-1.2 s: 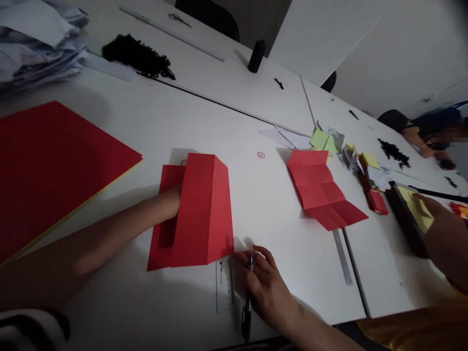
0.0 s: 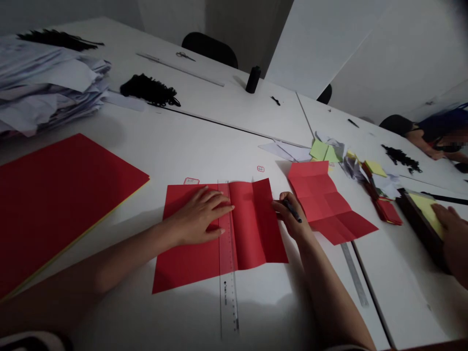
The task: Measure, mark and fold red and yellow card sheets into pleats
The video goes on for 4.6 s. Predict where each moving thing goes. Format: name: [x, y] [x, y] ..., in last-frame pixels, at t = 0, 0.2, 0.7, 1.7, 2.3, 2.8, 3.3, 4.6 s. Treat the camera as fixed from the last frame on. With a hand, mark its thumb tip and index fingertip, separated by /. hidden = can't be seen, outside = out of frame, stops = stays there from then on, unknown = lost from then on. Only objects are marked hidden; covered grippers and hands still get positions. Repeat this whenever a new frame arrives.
red card sheet with parallel creases: [223, 232] [224, 229] [228, 227] [252, 216] stops
clear plastic ruler: [227, 253] [226, 252] [226, 246] [221, 240] stops
black pen: [290, 210] [291, 208] [294, 207] [310, 203] stops
left hand: [222, 229]/[235, 210] [221, 228]/[232, 209] [221, 223]/[230, 206] [217, 218]/[227, 202] [218, 221]/[225, 203] stops
right hand: [274, 203]/[282, 202] [278, 202]/[287, 202] [281, 201]/[289, 201] [295, 196]/[301, 197] stops

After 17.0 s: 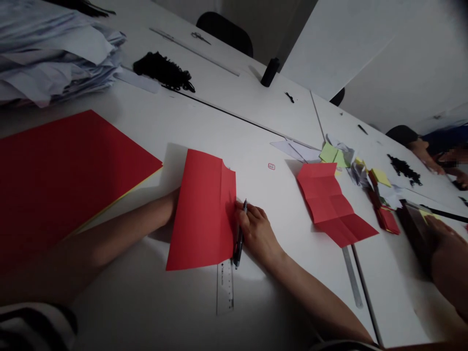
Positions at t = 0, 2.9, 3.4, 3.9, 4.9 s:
red card sheet with parallel creases: [205, 212] [207, 211] [209, 211] [241, 210] [261, 200]
clear plastic ruler: hidden hidden hidden [222, 244] [207, 234]
black pen: [240, 236] [248, 293] [248, 302] [284, 253] [318, 230]
right hand: [243, 220]/[233, 217] [247, 272]/[235, 266] [249, 277]/[242, 277] [272, 236]/[279, 227] [305, 213]/[301, 212]

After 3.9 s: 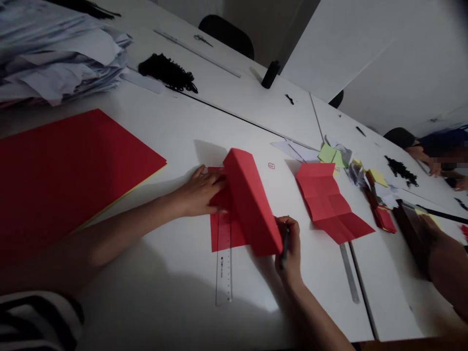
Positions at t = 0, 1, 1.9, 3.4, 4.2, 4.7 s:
red card sheet with parallel creases: [243, 207] [262, 197] [272, 203] [228, 212] [230, 212] [232, 206]
clear plastic ruler: [224, 239] [210, 229] [175, 252] [232, 216] [235, 214] [238, 209]
black pen: [284, 248] [317, 226] [323, 229] [263, 213] [264, 213] [267, 212]
left hand: [225, 209]/[227, 189] [225, 196]/[221, 181] [222, 207]/[240, 187] [238, 198]/[239, 177] [239, 201]/[243, 178] [240, 201]/[244, 177]
right hand: [272, 232]/[279, 223] [304, 210]/[300, 209] [314, 209]/[307, 206] [255, 203]/[259, 190] stops

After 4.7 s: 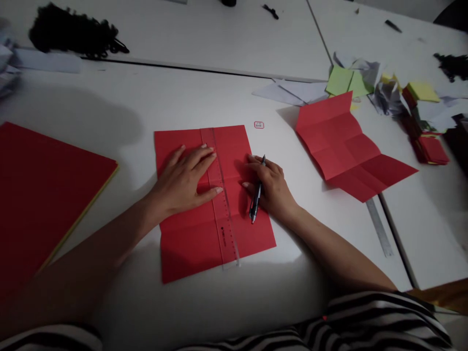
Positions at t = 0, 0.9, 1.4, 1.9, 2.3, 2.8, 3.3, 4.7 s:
red card sheet with parallel creases: [211, 197] [211, 201] [210, 203] [211, 202] [211, 202] [212, 199] [213, 197] [200, 213]
clear plastic ruler: [220, 197] [218, 202] [216, 205] [217, 204] [216, 203] [219, 201] [218, 199] [216, 216]
black pen: [257, 191] [255, 193] [254, 194] [254, 194] [255, 193] [278, 184] [283, 178] [243, 215]
left hand: [220, 187]/[219, 155] [217, 190]/[215, 157] [217, 190]/[214, 157] [217, 191]/[214, 156] [217, 190]/[215, 156] [219, 189]/[218, 156] [219, 189]/[219, 155] [209, 189]/[212, 161]
right hand: [245, 184]/[245, 167] [243, 185]/[243, 169] [244, 185]/[242, 169] [243, 185]/[242, 168] [245, 184]/[243, 168] [257, 173]/[260, 158] [262, 168]/[263, 155] [234, 201]/[224, 192]

